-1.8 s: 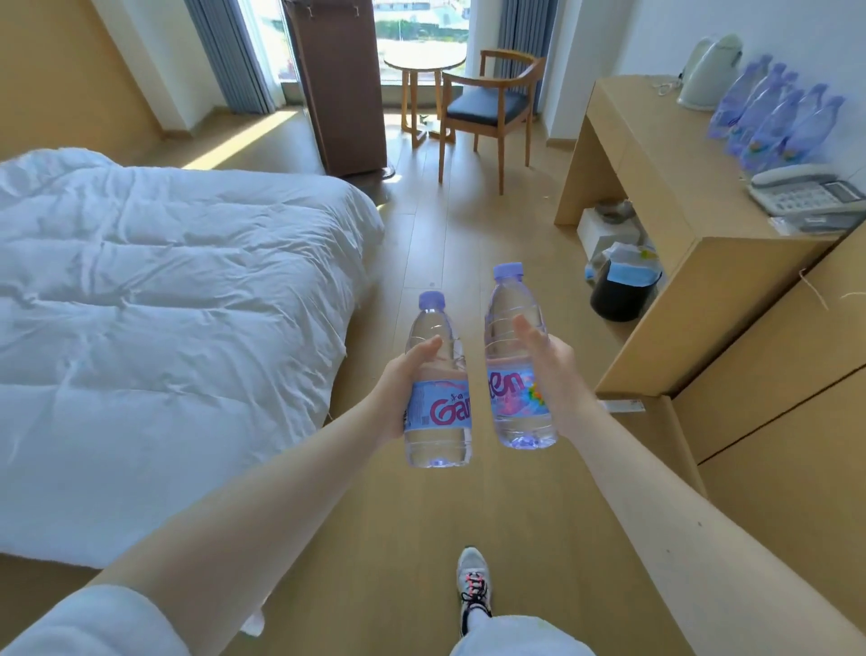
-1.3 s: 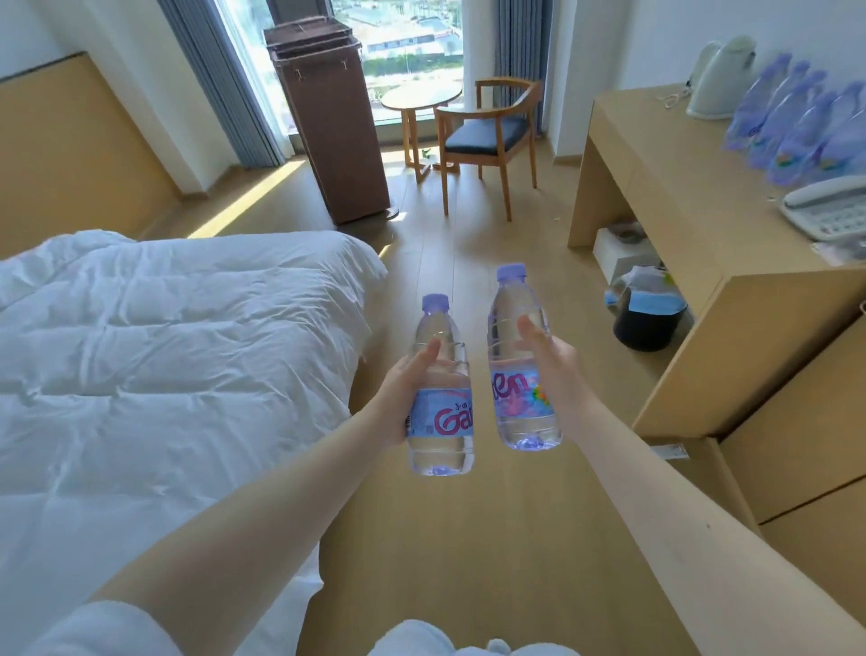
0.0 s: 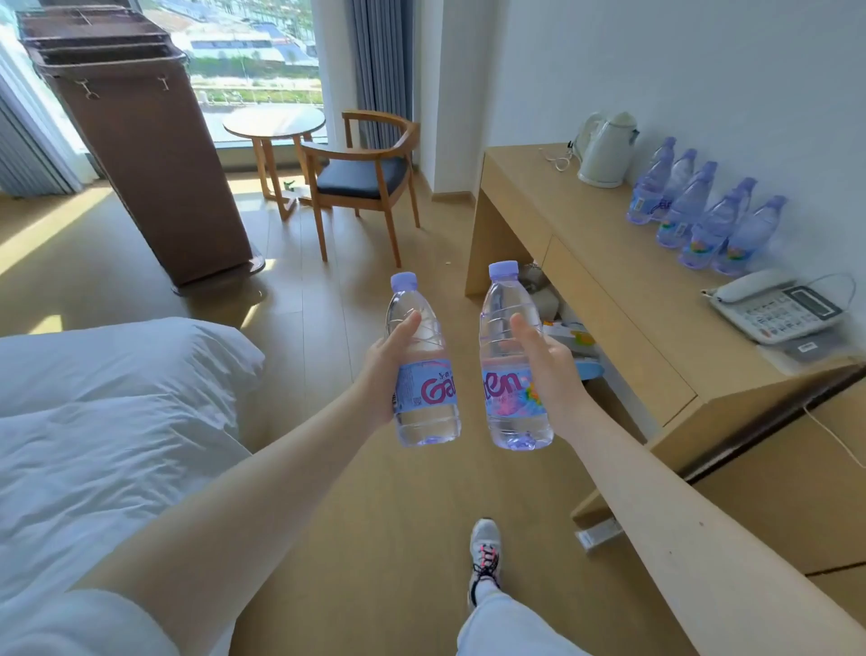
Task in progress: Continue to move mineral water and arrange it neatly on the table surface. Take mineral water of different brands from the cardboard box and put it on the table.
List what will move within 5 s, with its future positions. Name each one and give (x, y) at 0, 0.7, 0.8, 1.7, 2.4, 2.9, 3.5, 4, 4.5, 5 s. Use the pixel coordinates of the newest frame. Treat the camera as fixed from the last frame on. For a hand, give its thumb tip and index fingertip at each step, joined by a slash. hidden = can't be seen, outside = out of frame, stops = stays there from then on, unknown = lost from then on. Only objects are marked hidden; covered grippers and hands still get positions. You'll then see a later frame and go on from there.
Ganten water bottle with purple cap: (422, 365) (504, 253) (513, 249) (531, 167) (574, 153) (598, 158) (602, 170) (604, 177) stops
Ganten water bottle with purple cap: (513, 361) (589, 228) (598, 227) (573, 159) (605, 149) (617, 153) (618, 164) (621, 172) stops
left hand: (429, 321)/(439, 340) (517, 215)/(512, 237) (531, 210)/(521, 235) (550, 135)/(532, 151) (585, 146)/(579, 140) (601, 152)/(603, 144) (603, 164)/(606, 158) (601, 173)/(596, 169) (602, 176)/(594, 178) (584, 188)/(588, 192)
right hand: (507, 318)/(496, 340) (595, 191)/(566, 226) (602, 192)/(575, 225) (564, 155)/(576, 164) (592, 155)/(608, 154) (603, 155)/(618, 168) (603, 167)/(625, 178) (604, 180)/(620, 188) (609, 183)/(621, 194) (591, 187)/(599, 203)

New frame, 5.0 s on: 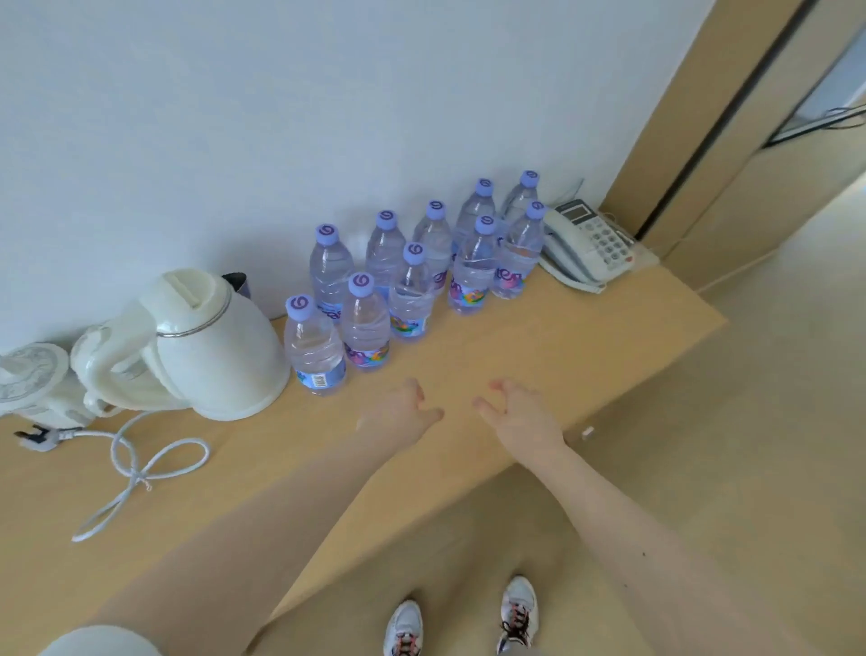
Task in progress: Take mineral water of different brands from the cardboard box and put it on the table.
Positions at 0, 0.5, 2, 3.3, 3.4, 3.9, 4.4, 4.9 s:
left hand: (440, 409)/(418, 401) (697, 487)/(673, 463) outside outside outside outside outside outside
right hand: (475, 396)/(490, 384) (768, 514)/(784, 502) outside outside outside outside outside outside

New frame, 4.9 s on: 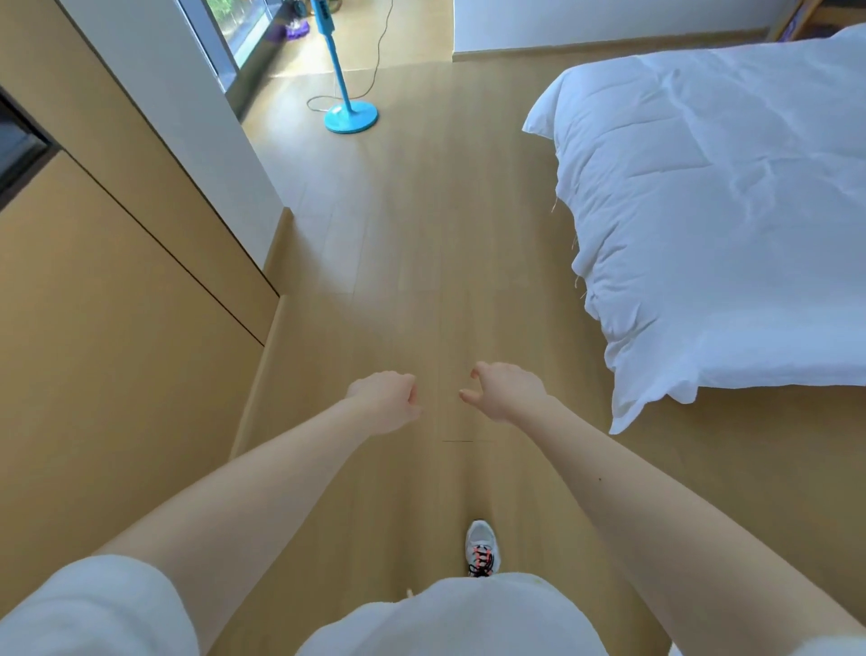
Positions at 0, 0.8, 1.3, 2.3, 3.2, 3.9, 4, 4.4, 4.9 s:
left hand: (422, 401)/(406, 398) (453, 285)/(440, 284) (421, 211)/(412, 212) (444, 119)/(436, 122) (446, 61)/(439, 64) (429, 38)/(423, 41) (429, 34)/(423, 37) (452, 1)/(444, 6) outside
right hand: (460, 387)/(476, 370) (486, 286)/(498, 280) (453, 213)/(466, 213) (474, 107)/(480, 110) (465, 51)/(474, 54) (450, 27)/(457, 29) (452, 22)/(459, 23) outside outside

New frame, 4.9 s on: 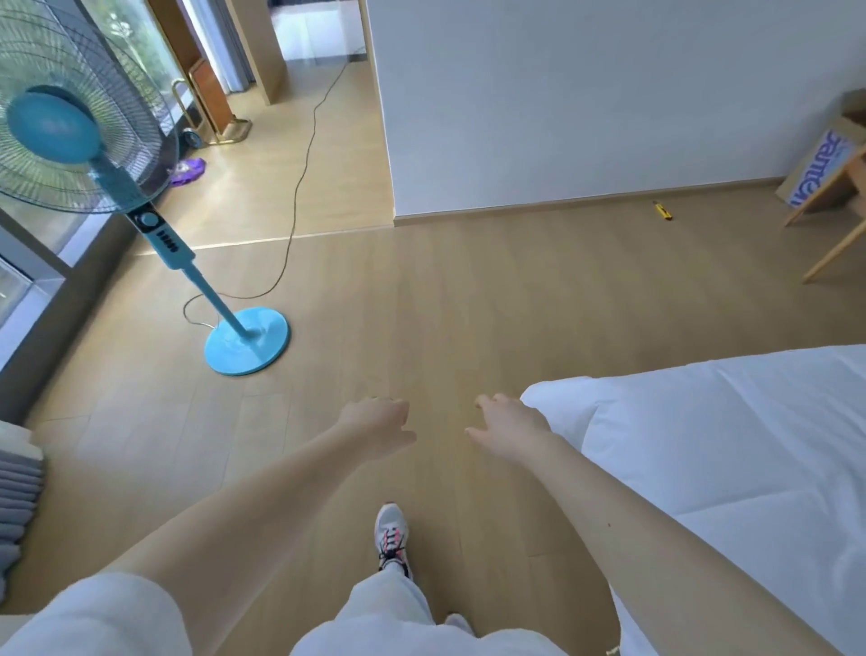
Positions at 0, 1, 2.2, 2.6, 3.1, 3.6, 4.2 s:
left hand: (412, 429)/(400, 418) (431, 253)/(426, 250) (567, 146)/(562, 148) (601, 116)/(600, 118) (638, 103)/(642, 105) (702, 86)/(704, 89) (771, 94)/(770, 97)
right hand: (466, 424)/(477, 399) (461, 258)/(476, 255) (586, 152)/(599, 155) (617, 123)/(633, 128) (648, 102)/(666, 109) (714, 88)/(733, 91) (800, 89)/(817, 94)

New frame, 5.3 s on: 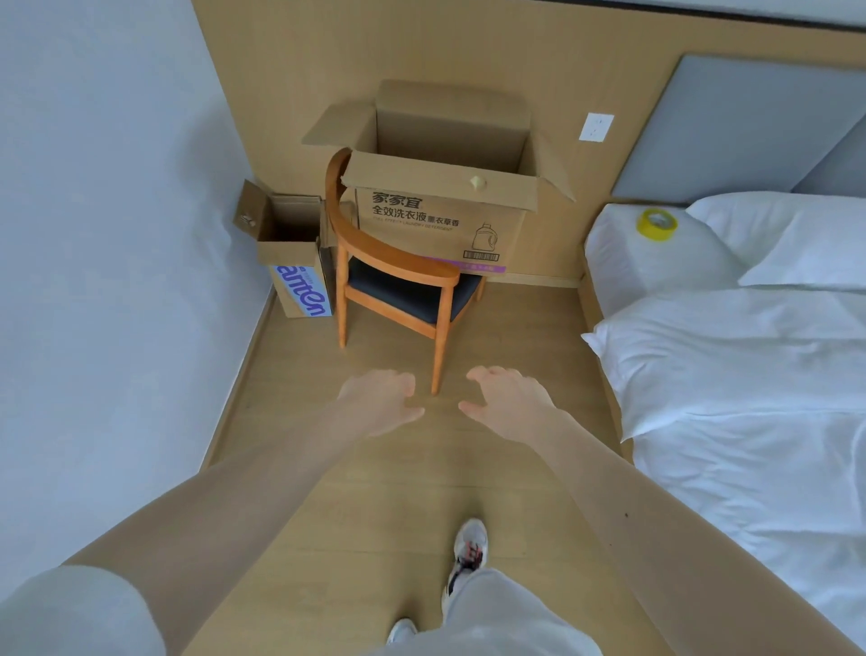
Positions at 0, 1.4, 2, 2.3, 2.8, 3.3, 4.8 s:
Ganten water bottle with purple cap: hidden (406, 189) (406, 189) (406, 189) (406, 189) (405, 189) (428, 157)
Ganten water bottle with purple cap: hidden hidden (420, 206) (420, 206) (420, 206) (419, 205) (460, 184)
left hand: (422, 401)/(409, 387) (449, 147)/(440, 137) (430, 121)/(418, 116) (422, 136)/(411, 128) (414, 168)/(410, 155) (399, 190)/(410, 181) (429, 162)/(424, 150)
right hand: (460, 399)/(470, 374) (465, 155)/(469, 148) (446, 127)/(453, 122) (441, 138)/(445, 136) (436, 171)/(440, 168) (428, 201)/(433, 198) (473, 199)/(475, 183)

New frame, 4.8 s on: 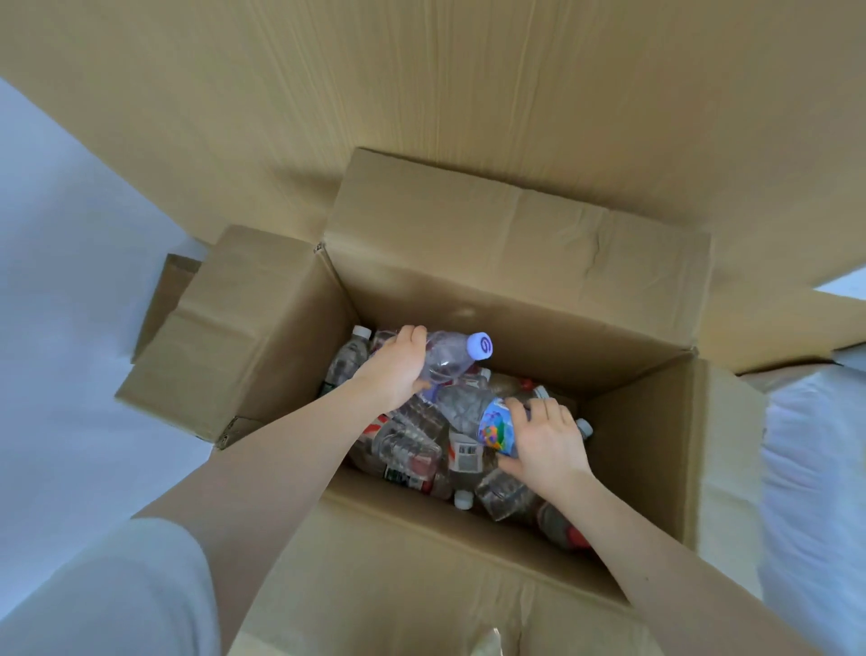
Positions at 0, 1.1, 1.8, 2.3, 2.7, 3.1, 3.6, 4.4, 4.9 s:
Ganten water bottle with purple cap: (430, 354) (614, 452) hidden hidden hidden hidden hidden hidden hidden
Ganten water bottle with purple cap: (492, 422) outside hidden hidden hidden hidden hidden hidden hidden
left hand: (429, 378)/(426, 335) (628, 430)/(627, 410) unknown
right hand: (505, 502)/(524, 433) outside unknown

